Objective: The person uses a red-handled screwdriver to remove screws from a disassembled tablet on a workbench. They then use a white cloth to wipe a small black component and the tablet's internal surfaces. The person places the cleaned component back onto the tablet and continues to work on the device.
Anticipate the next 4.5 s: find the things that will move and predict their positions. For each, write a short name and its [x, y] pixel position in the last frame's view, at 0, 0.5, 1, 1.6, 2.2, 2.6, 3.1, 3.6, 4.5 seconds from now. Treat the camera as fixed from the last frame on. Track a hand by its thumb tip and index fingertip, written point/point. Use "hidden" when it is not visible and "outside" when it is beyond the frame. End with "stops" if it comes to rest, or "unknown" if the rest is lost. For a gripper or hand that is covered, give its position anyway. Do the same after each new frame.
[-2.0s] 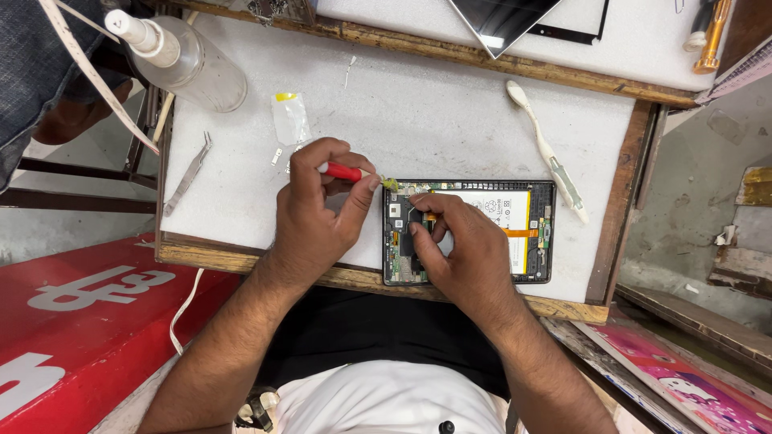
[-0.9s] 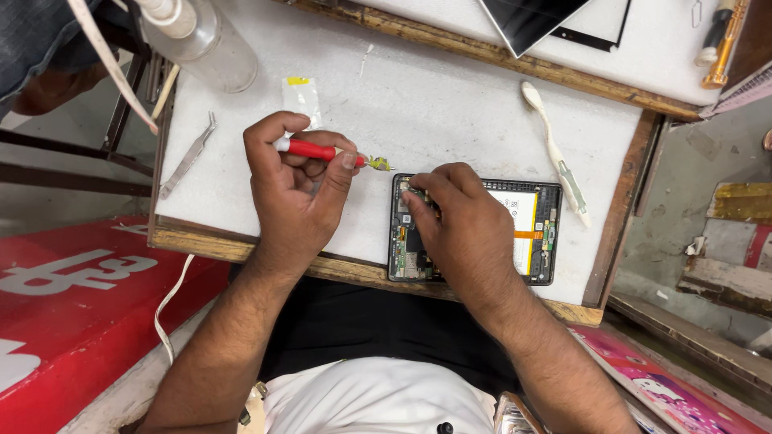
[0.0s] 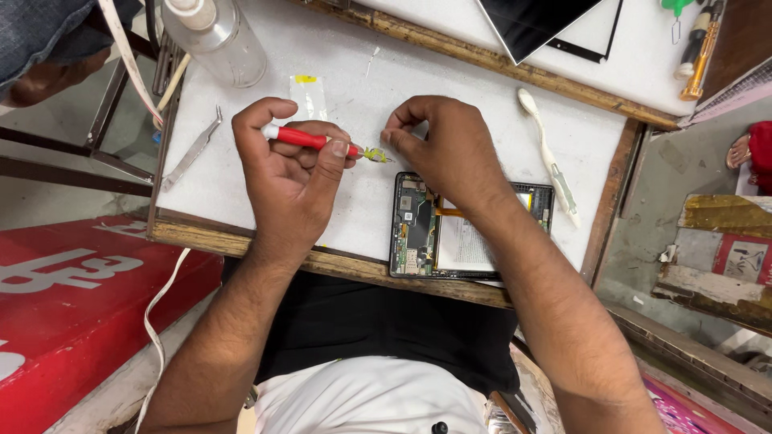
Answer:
red-handled screwdriver: [330, 145] [332, 150] [328, 147] [330, 145] [327, 154] [326, 164] [342, 167] [391, 178] [426, 183]
left hand: [339, 140]/[296, 113] [340, 148]/[297, 122] [338, 144]/[295, 117] [340, 144]/[297, 117] [347, 155]/[323, 103] [344, 161]/[312, 109] [356, 175]/[307, 116] [414, 194]/[400, 144] [425, 188]/[443, 168]
right hand: [386, 138]/[394, 135] [414, 241]/[415, 194] [409, 232]/[422, 195] [409, 231]/[433, 212] [436, 206]/[436, 188] [413, 233]/[419, 204] [420, 235]/[426, 205] [415, 235]/[420, 207] [415, 230]/[422, 206]

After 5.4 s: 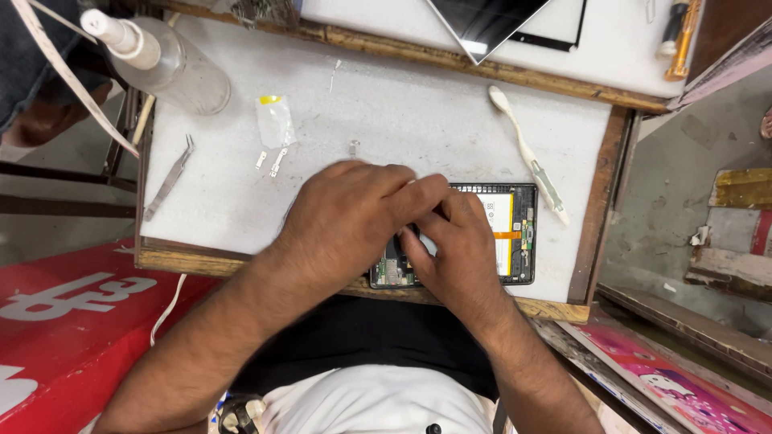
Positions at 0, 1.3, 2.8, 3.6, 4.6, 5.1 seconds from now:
red-handled screwdriver: hidden hidden [362, 180] [320, 118] [353, 121] [346, 121]
left hand: [406, 203]/[438, 180] [389, 201]/[419, 171] [389, 189]/[364, 160] [337, 128]/[305, 72] [363, 130]/[360, 108] [360, 128]/[353, 107]
right hand: [401, 230]/[403, 209] [400, 228]/[402, 203] [402, 225]/[401, 201] [404, 201]/[404, 181] [422, 206]/[407, 188] [415, 202]/[404, 183]

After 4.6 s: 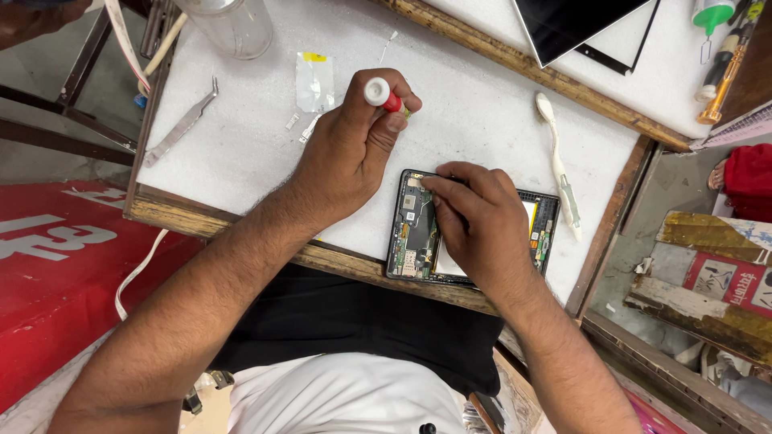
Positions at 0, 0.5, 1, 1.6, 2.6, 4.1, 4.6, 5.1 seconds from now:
red-handled screwdriver: [392, 102] [389, 101] [386, 95] [384, 91] [381, 88] [378, 87] [373, 87] [370, 88]
thin metal bracket: hidden hidden [454, 165] [429, 154] stops
left hand: [401, 114]/[402, 90] [401, 111]/[399, 88] [399, 109]/[397, 84] [397, 107]/[397, 77] [395, 105]/[394, 74] [392, 102]/[385, 75] [384, 101]/[379, 72] [383, 101]/[377, 75]
right hand: [438, 202]/[427, 182] [432, 197]/[424, 176] [459, 193]/[432, 178] [435, 178]/[440, 164] [436, 196]/[438, 177] [442, 193]/[446, 176] [454, 190]/[471, 191] [458, 189]/[483, 201]

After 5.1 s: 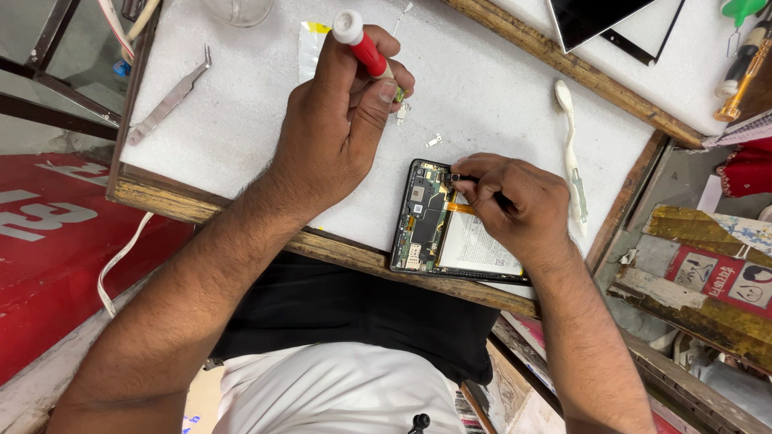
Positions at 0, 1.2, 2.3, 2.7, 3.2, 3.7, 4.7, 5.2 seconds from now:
red-handled screwdriver: [376, 65] [376, 64] [381, 64] [380, 64] [377, 63] [375, 66] [362, 58] [248, 90]
small camera module: [461, 178] hidden [450, 178] [458, 178] [473, 179] [485, 151] [474, 136] [468, 127]
left hand: [389, 80]/[384, 51] [386, 80]/[387, 47] [393, 79]/[389, 52] [395, 80]/[389, 52] [389, 78]/[386, 51] [382, 77]/[379, 58] [378, 75]/[376, 50] [251, 122]/[224, 76]
right hand: [460, 178]/[486, 192] [446, 180]/[454, 163] [447, 188]/[458, 170] [457, 180]/[464, 172] [476, 176]/[478, 172] [486, 156]/[492, 148] [412, 123]/[415, 109] [468, 194]/[469, 170]

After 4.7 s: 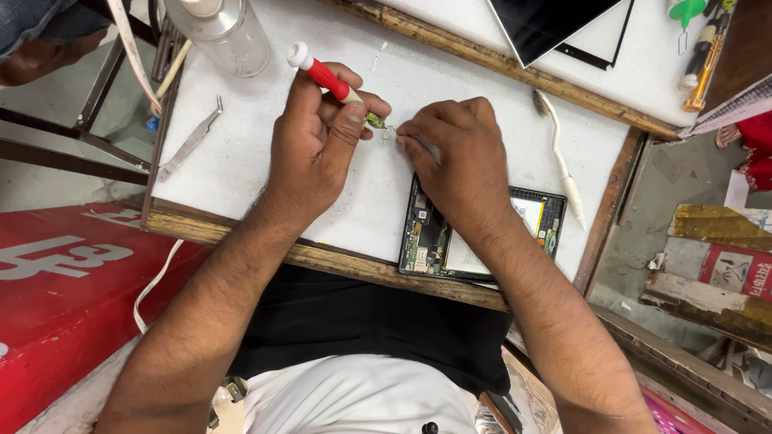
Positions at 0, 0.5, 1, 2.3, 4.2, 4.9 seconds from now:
red-handled screwdriver: [341, 92] [251, 128] [250, 128] [245, 135] stops
black speaker module: [421, 203] [421, 203] [421, 203] [392, 201] hidden [498, 262]
left hand: [362, 104]/[359, 83] [258, 156]/[232, 119] [268, 162]/[252, 134] [379, 224]/[370, 177] [464, 387]/[492, 361] [578, 156]/[559, 150]
right hand: [401, 143]/[403, 130] [459, 202]/[457, 180] [415, 237]/[429, 190] [425, 274]/[449, 198] [499, 396]/[520, 345] [487, 253]/[504, 252]

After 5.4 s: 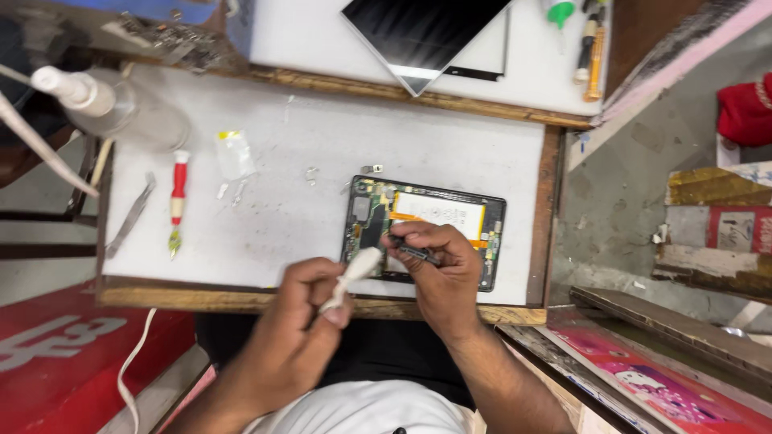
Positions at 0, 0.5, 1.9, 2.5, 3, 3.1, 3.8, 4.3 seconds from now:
white toothbrush: [330, 301] [377, 276] [374, 277] [368, 280] [378, 282] [376, 276] [372, 274] [375, 280]
left hand: [344, 307]/[345, 267] [386, 287]/[406, 239] [390, 281]/[394, 237] [389, 280]/[393, 239] [390, 285]/[398, 241] [390, 285]/[401, 241] [389, 277]/[397, 235] [379, 283]/[399, 246]

